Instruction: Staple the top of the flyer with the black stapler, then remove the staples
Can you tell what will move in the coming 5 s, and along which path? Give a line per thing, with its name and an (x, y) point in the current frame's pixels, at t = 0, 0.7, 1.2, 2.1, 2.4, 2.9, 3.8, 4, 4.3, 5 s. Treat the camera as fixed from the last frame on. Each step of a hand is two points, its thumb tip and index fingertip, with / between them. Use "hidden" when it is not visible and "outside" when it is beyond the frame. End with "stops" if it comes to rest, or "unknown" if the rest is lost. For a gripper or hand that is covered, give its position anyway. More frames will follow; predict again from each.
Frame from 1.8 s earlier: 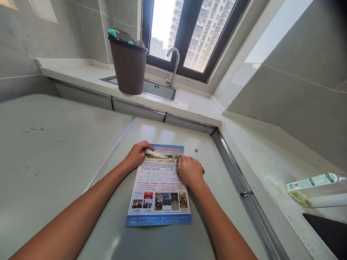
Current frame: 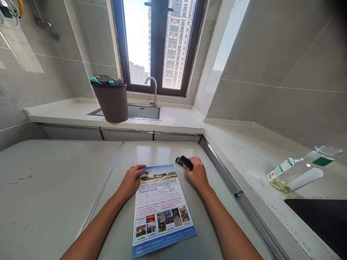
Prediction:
blue and white flyer: (161, 204) (165, 206) (189, 202) (189, 201) (189, 201) (189, 201) (189, 201) (189, 201) (189, 201) (167, 203)
black stapler: (185, 162) (163, 181) (187, 180) (189, 182) (189, 182) (189, 182) (189, 182) (189, 182) (189, 182) (168, 184)
left hand: (137, 177)/(149, 174) (135, 172)/(143, 169) (136, 171)/(141, 172) (136, 171)/(140, 172) (136, 171)/(141, 172) (136, 171)/(141, 173) (136, 172)/(141, 173) (136, 172)/(142, 173) (136, 172)/(142, 173) (117, 166)/(112, 170)
right hand: (186, 165)/(185, 162) (167, 187)/(165, 184) (185, 185)/(184, 179) (198, 160)/(199, 169) (197, 160)/(198, 169) (197, 160)/(198, 169) (196, 161)/(197, 170) (195, 161)/(197, 170) (192, 162)/(194, 168) (170, 170)/(164, 162)

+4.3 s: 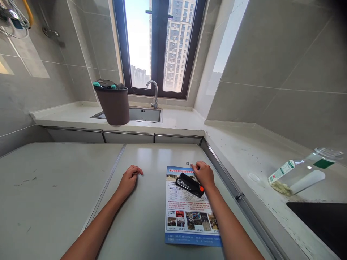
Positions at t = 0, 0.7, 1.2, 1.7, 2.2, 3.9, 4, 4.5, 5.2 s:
blue and white flyer: (190, 204) (167, 206) (125, 210) (125, 210) (125, 210) (125, 210) (125, 210) (125, 210) (130, 210)
black stapler: (190, 185) (168, 187) (131, 189) (128, 189) (128, 189) (128, 189) (128, 189) (128, 189) (131, 190)
left hand: (137, 175)/(142, 176) (118, 168)/(113, 172) (104, 172)/(98, 179) (107, 172)/(102, 178) (109, 172)/(102, 178) (106, 169)/(100, 177) (106, 168)/(100, 177) (105, 171)/(99, 178) (108, 171)/(102, 177)
right hand: (192, 165)/(195, 171) (170, 172)/(164, 165) (141, 173)/(131, 166) (170, 178)/(168, 182) (179, 183)/(175, 183) (72, 209)/(61, 201) (72, 205)/(69, 191) (109, 208)/(102, 207) (138, 209)/(138, 186)

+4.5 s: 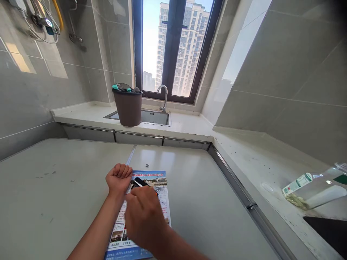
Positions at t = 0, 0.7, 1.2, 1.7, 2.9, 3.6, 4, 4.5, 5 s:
blue and white flyer: (142, 211) (145, 209) (166, 212) (174, 210) stops
black stapler: (141, 184) (144, 190) (163, 192) (169, 189) (171, 186) stops
left hand: (122, 170)/(116, 175) (125, 170)/(118, 174) (126, 170)/(119, 174) (135, 170)/(128, 175) (154, 181)/(156, 185) (154, 181)/(156, 184) (154, 179)/(156, 183) (150, 175)/(151, 177) (150, 174)/(151, 175)
right hand: (131, 205)/(125, 204) (151, 209)/(151, 186) (174, 209)/(169, 193) (174, 196)/(174, 192) (175, 192)/(177, 189) (177, 186)/(176, 182) (183, 178)/(182, 182) (184, 182)/(179, 182) (184, 183)/(180, 183)

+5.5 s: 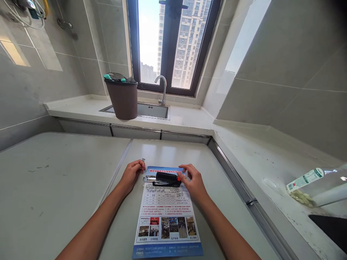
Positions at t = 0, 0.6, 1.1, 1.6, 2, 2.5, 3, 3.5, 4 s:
left hand: (143, 168)/(144, 169) (145, 163)/(148, 163) (150, 167)/(157, 169) (151, 167)/(156, 168) (152, 168)/(156, 168) (152, 169)/(156, 169) (152, 168)/(156, 169) (147, 164)/(149, 166) (150, 166)/(153, 169)
right hand: (178, 173)/(178, 169) (177, 179)/(171, 172) (177, 180)/(169, 178) (175, 182)/(166, 180) (174, 182)/(166, 180) (174, 182)/(165, 179) (171, 184)/(165, 182) (176, 181)/(172, 174) (173, 181)/(172, 173)

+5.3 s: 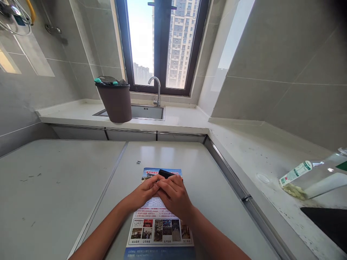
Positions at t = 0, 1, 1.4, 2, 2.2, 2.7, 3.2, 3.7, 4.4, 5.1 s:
left hand: (160, 185)/(167, 184) (141, 168)/(143, 169) (137, 168)/(138, 167) (136, 171)/(142, 165) (135, 172)/(141, 167) (133, 172)/(141, 169) (134, 170)/(140, 169) (136, 170)/(140, 170) (136, 170)/(141, 169) (146, 171)/(150, 172)
right hand: (161, 188)/(156, 188) (192, 168)/(191, 170) (192, 168)/(189, 167) (191, 169)/(188, 169) (191, 169)/(188, 169) (191, 170)/(188, 169) (191, 170)/(188, 169) (191, 170)/(188, 169) (191, 169)/(187, 169) (167, 183)/(163, 172)

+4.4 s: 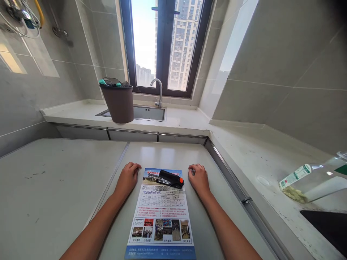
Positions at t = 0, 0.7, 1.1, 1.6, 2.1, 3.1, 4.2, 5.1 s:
left hand: (137, 169)/(142, 168) (147, 170)/(151, 171) (148, 171)/(150, 170) (149, 171)/(151, 171) (150, 173)/(153, 173) (152, 179)/(156, 178) stops
right hand: (191, 170)/(188, 169) (168, 183)/(164, 172) (172, 180)/(167, 173) (173, 179)/(169, 171) (171, 182)/(168, 173) (170, 183)/(166, 176) stops

